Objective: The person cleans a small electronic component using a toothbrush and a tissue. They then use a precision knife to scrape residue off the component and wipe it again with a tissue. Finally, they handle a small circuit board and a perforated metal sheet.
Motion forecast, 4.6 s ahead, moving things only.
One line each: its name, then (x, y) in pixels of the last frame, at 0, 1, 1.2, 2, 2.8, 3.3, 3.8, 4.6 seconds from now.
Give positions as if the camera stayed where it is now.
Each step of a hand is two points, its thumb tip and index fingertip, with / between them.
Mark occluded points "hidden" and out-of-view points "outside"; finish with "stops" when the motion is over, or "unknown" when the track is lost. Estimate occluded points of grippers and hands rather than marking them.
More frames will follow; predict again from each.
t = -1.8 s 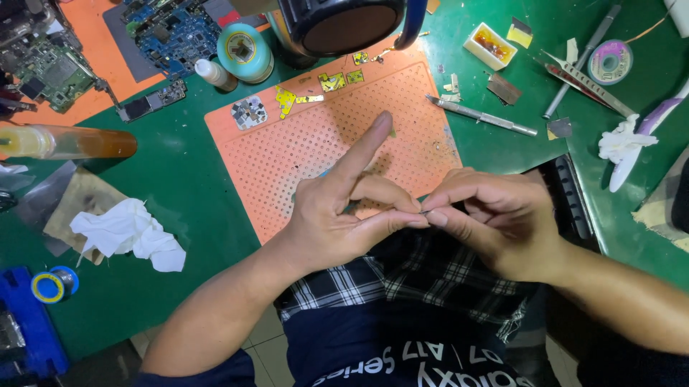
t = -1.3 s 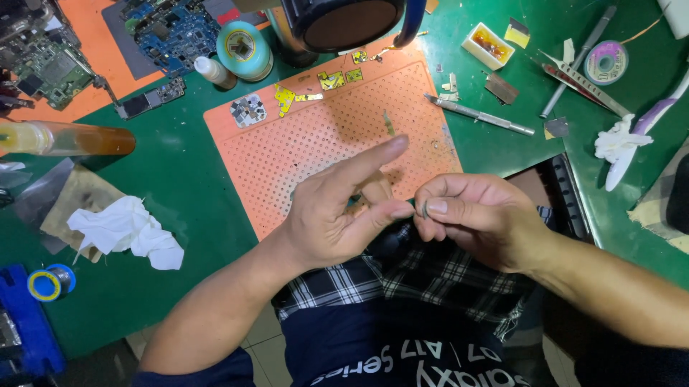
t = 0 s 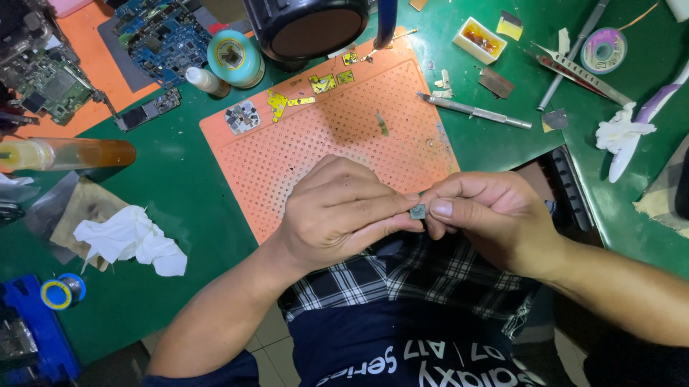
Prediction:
small square chip: (418, 212) (417, 209) (418, 209) (409, 214) (415, 214) (403, 228) hidden hidden
left hand: (419, 221)/(415, 198) (419, 217)/(412, 202) (420, 216)/(410, 202) (391, 221)/(395, 216) (395, 210)/(406, 207) (390, 237)/(383, 231) (348, 171)/(340, 166) (322, 190)/(284, 200)
right hand: (436, 209)/(422, 216) (432, 206)/(413, 211) (439, 201)/(414, 211) (416, 226)/(415, 203) (417, 225)/(422, 207) (420, 221)/(424, 213) (414, 228)/(417, 216) (353, 313)/(349, 293)

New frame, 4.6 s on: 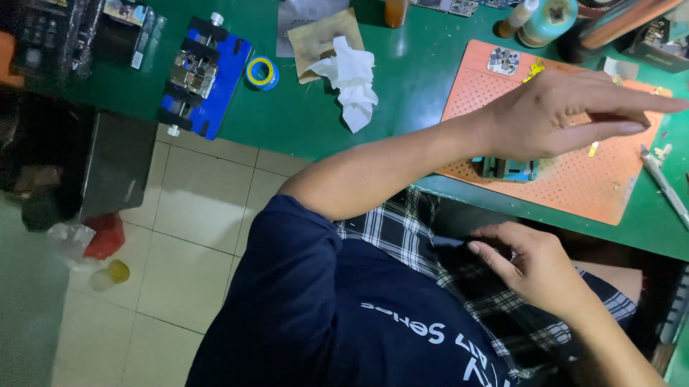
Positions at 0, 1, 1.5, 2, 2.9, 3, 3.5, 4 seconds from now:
perforated metal stencil sheet: (307, 16) (307, 16) (306, 43) (304, 44) (311, 53) (307, 48) (486, 199) (519, 236)
large crumpled white tissue: (350, 80) (350, 80) (360, 111) (353, 112) (345, 117) (348, 120) (349, 95) (349, 95)
stained brown cloth square: (320, 41) (320, 41) (315, 95) (313, 98) (307, 93) stops
left hand: (630, 130)/(667, 105) (336, 160)/(333, 158) (353, 153)/(365, 153) (367, 158)/(372, 153) (370, 166)/(374, 162) (367, 163)/(374, 157) (360, 116)/(361, 100) (399, 149)/(396, 150)
right hand: (474, 251)/(474, 236) (313, 53)/(312, 31) (313, 78)/(327, 7) (318, 72)/(340, 8) (315, 71)/(351, 14) (315, 65)/(327, 29) (482, 239)/(478, 241) (555, 289)/(527, 269)

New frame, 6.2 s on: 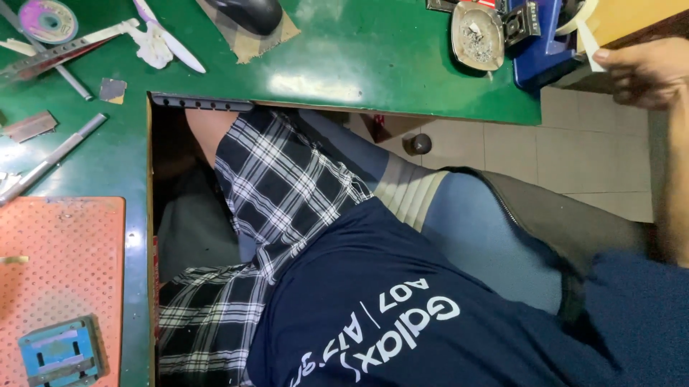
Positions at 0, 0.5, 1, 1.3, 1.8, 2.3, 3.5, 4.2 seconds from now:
strip of white tape: (589, 41) (574, 63) (414, 111) (188, 327) (186, 352) (235, 282) (220, 251) (217, 248)
right hand: (592, 58)/(601, 58) (561, 84)/(573, 87) (398, 132)/(394, 122) (227, 314)/(175, 329) (246, 319)/(183, 332) (248, 249)/(222, 241) (237, 230)/(212, 220) (229, 232)/(206, 220)

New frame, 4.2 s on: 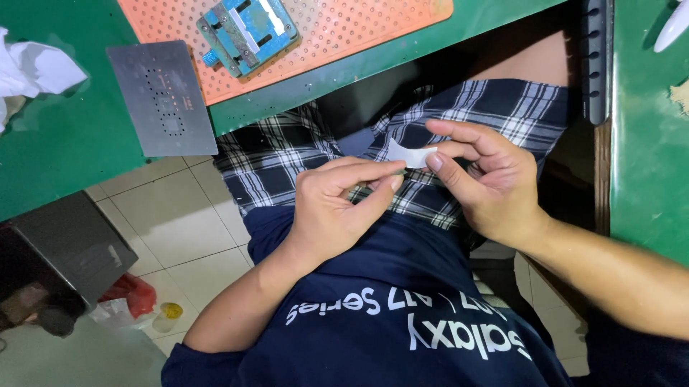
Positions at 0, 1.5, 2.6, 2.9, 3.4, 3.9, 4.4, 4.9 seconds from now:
small square chip: (399, 172) (408, 171) (396, 190) (392, 195) (389, 198) (402, 184) (414, 180) (430, 169)
perforated metal stencil sheet: (163, 99) (163, 99) (163, 99) (163, 99) (163, 99) (164, 108) (307, 203) (337, 183)
strip of white tape: (412, 156) (412, 166) (425, 174) (402, 191) (387, 198) (398, 184) (409, 181) (424, 168)
left hand: (398, 179)/(399, 160) (401, 177)/(386, 130) (403, 192)/(363, 123) (375, 208)/(343, 135) (362, 222)/(328, 145) (171, 154)/(181, 152) (273, 195)/(273, 183) (315, 181)/(315, 155)
right hand: (431, 160)/(434, 124) (423, 180)/(421, 136) (423, 183)/(432, 137) (417, 193)/(415, 152) (420, 186)/(413, 144) (429, 180)/(417, 138) (435, 176)/(428, 132) (453, 167)/(447, 122)

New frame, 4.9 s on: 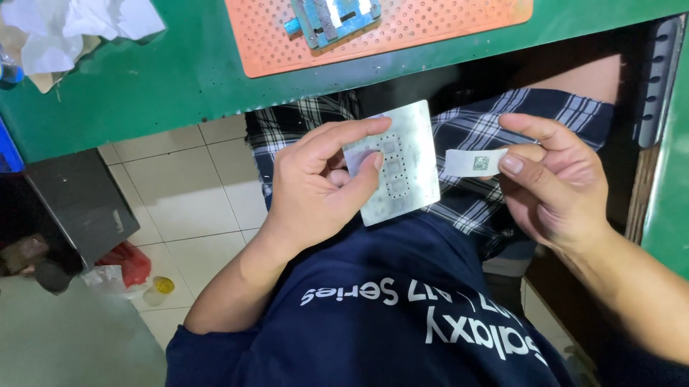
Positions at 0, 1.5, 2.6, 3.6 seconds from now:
small square chip: (481, 163) (451, 196) (473, 160) (504, 133)
perforated metal stencil sheet: (392, 163) (444, 175) (451, 155) (414, 78)
strip of white tape: (475, 162) (456, 194) (473, 160) (505, 132)
left hand: (375, 156)/(384, 130) (460, 182)/(453, 181) (439, 173)/(440, 159) (366, 81)/outside
right hand: (507, 164)/(506, 120) (474, 195)/(458, 178) (509, 164)/(517, 130) (535, 146)/(545, 102)

